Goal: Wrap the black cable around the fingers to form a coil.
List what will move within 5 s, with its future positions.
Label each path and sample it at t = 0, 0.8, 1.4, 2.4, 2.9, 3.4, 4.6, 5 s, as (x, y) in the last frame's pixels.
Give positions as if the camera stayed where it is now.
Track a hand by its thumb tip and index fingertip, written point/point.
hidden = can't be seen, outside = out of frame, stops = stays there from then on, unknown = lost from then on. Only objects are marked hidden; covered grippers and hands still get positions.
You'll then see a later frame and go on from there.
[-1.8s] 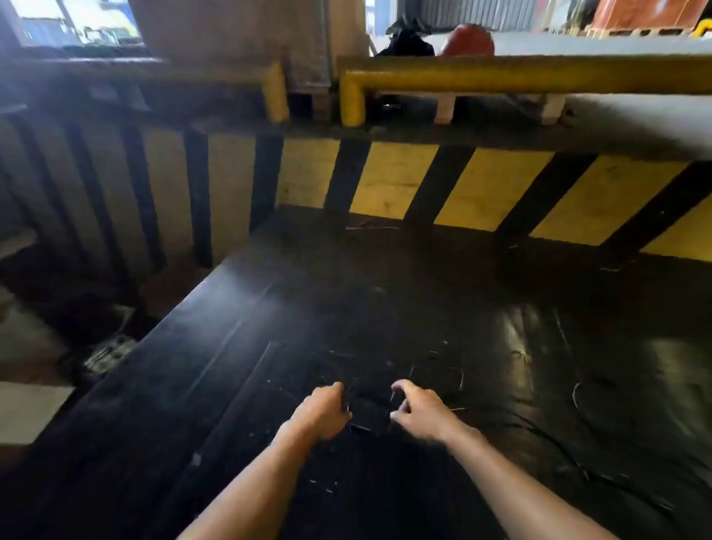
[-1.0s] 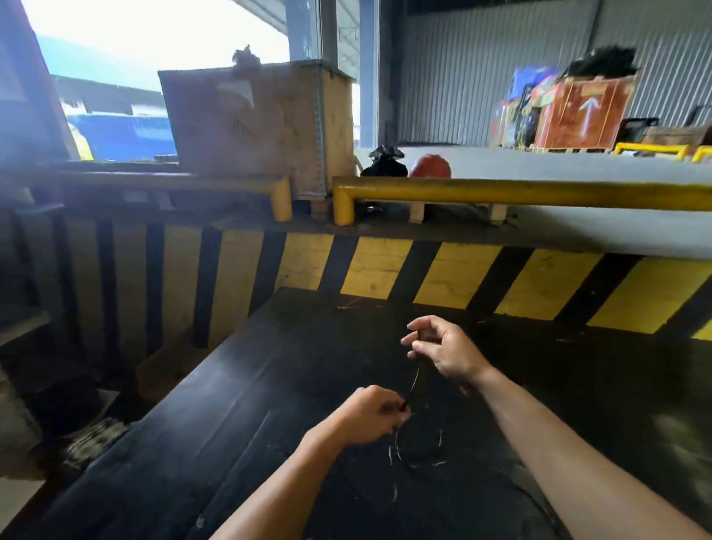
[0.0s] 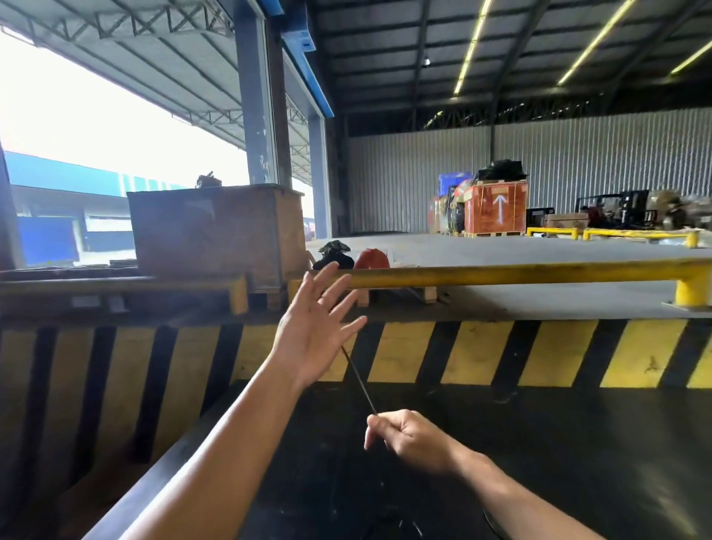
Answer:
black cable: (360, 381) (376, 316) (373, 363) (370, 307) (354, 357) (352, 314) (363, 386) (363, 288)
left hand: (313, 273)/(341, 262) (373, 270)/(408, 257) (383, 339)/(415, 350) (373, 266)/(410, 259) (362, 338)/(373, 354) (351, 270)/(370, 264) (383, 351)/(403, 368) (347, 255)/(374, 247)
right hand: (366, 413)/(365, 445) (385, 368)/(383, 386) (420, 279)/(434, 291) (407, 326)/(409, 337) (423, 287)/(433, 293) (373, 404)/(378, 405) (426, 294)/(435, 298) (388, 416)/(405, 427)

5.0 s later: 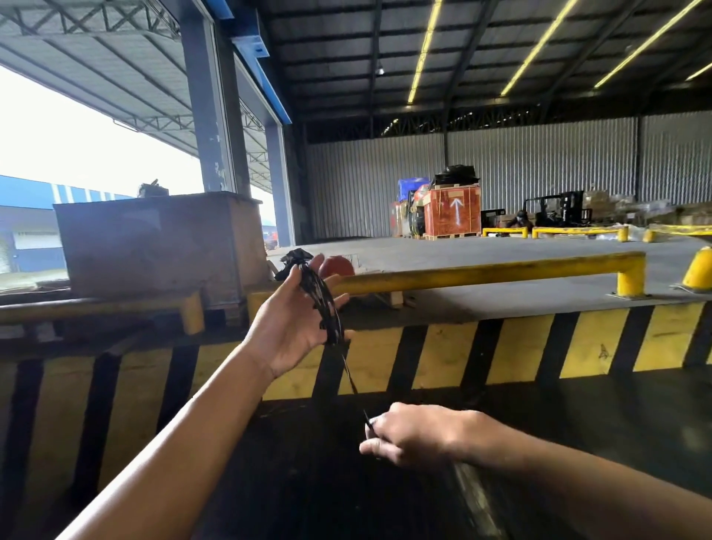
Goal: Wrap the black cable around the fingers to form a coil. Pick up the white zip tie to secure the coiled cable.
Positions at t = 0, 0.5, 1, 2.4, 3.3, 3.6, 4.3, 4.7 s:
black cable: (324, 303) (348, 392) (305, 288) (361, 312) (365, 382) (389, 455) outside outside
left hand: (303, 267)/(334, 257) (361, 345)/(388, 360) (299, 250)/(323, 246) (356, 267)/(395, 270) (367, 317)/(383, 375) (392, 369)/(373, 429) (464, 460)/(445, 523) outside
right hand: (359, 444)/(378, 454) (392, 283)/(401, 286) (344, 359)/(348, 378) (386, 349)/(385, 347) (396, 332)/(383, 341) (413, 395)/(411, 402) (464, 532)/(460, 499) outside

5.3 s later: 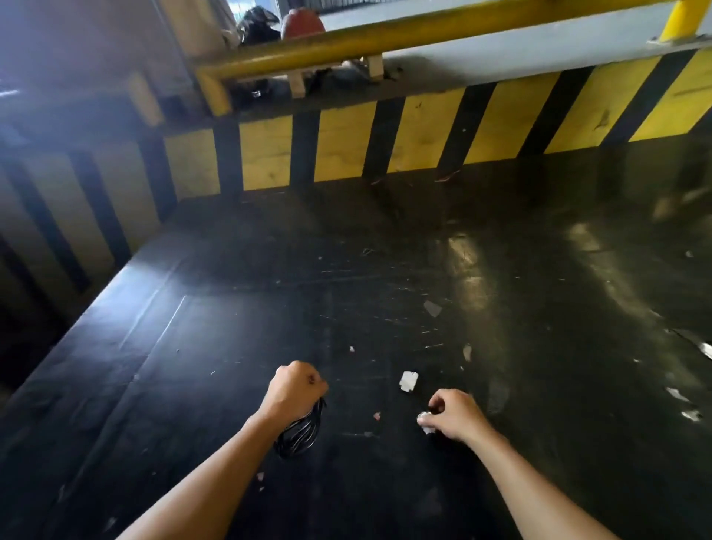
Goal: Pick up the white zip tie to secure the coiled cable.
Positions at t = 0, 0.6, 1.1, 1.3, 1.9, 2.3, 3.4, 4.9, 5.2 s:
black cable: (299, 429) (365, 358) (373, 303) (365, 289) (369, 270) (371, 244) (366, 219) (301, 347) (288, 364)
black tie with white tag: (426, 422) (411, 284) (414, 226) (418, 217) (445, 157) (426, 169) (369, 123) hidden hidden
left hand: (316, 384)/(308, 396) (404, 308)/(407, 311) (406, 243)/(409, 255) (403, 227)/(406, 244) (410, 207)/(406, 226) (389, 174)/(389, 175) (367, 141)/(369, 155) (311, 344)/(296, 320) (292, 347)/(293, 329)
right hand: (417, 418)/(427, 410) (407, 283)/(416, 271) (409, 229)/(407, 226) (412, 232)/(405, 218) (442, 172)/(458, 157) (408, 191)/(424, 175) (366, 165)/(366, 157) (401, 365)/(413, 359) (411, 377)/(410, 376)

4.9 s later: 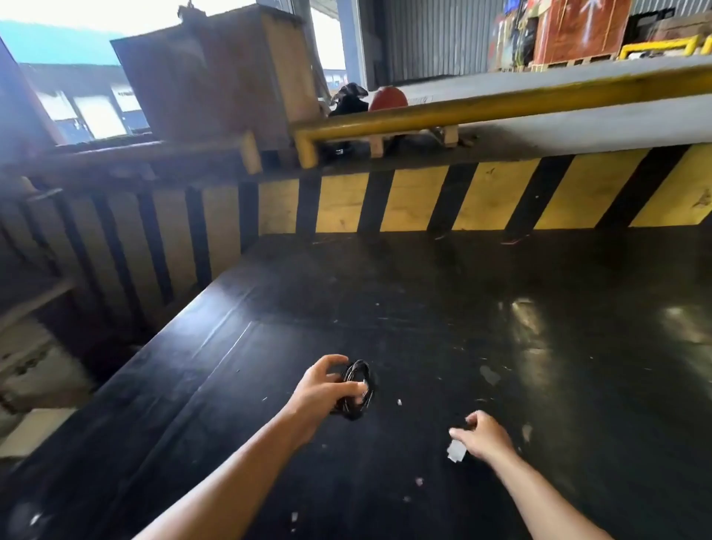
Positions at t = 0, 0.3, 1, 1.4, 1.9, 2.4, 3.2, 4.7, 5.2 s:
black cable: (355, 390) (340, 404) (395, 299) (396, 216) (367, 184) (350, 190) (358, 195) (361, 172) (372, 172)
black tie with white tag: hidden hidden hidden hidden hidden hidden (381, 228) (368, 209) (375, 211)
black tie with white tag: (456, 450) (456, 452) (427, 280) (399, 182) (362, 151) (329, 153) (381, 162) (348, 143) (353, 134)
left hand: (365, 389)/(353, 363) (346, 388)/(349, 370) (414, 261)/(416, 285) (405, 163)/(415, 185) (372, 131)/(384, 149) (358, 136)/(364, 156) (346, 121)/(372, 145) (349, 132)/(365, 132) (359, 130)/(372, 123)
right hand: (450, 430)/(465, 426) (461, 446)/(459, 444) (427, 287)/(419, 277) (404, 186)/(411, 168) (370, 149)/(373, 142) (343, 150)/(344, 152) (370, 179)/(370, 176) (354, 152)/(345, 144) (369, 147)/(364, 135)

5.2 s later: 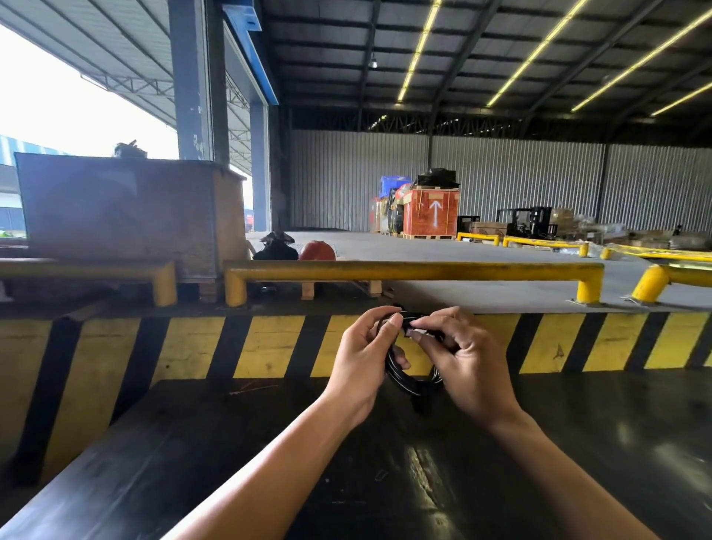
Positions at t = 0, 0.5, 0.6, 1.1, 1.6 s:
black cable: (414, 360) (415, 369) (413, 374) (419, 394) (425, 404)
black tie with white tag: (422, 403) (395, 414) (392, 420) (390, 441) hidden
black tie with white tag: (414, 330) (428, 337) (431, 338) (443, 360) (457, 390)
left hand: (400, 318)/(406, 311) (410, 339)/(419, 323) (413, 342)/(425, 329) (424, 360)/(438, 354) (421, 408)/(422, 389)
right hand: (413, 336)/(409, 325) (428, 330)/(434, 325) (430, 332)/(434, 326) (437, 348)/(440, 340) (455, 378)/(453, 386)

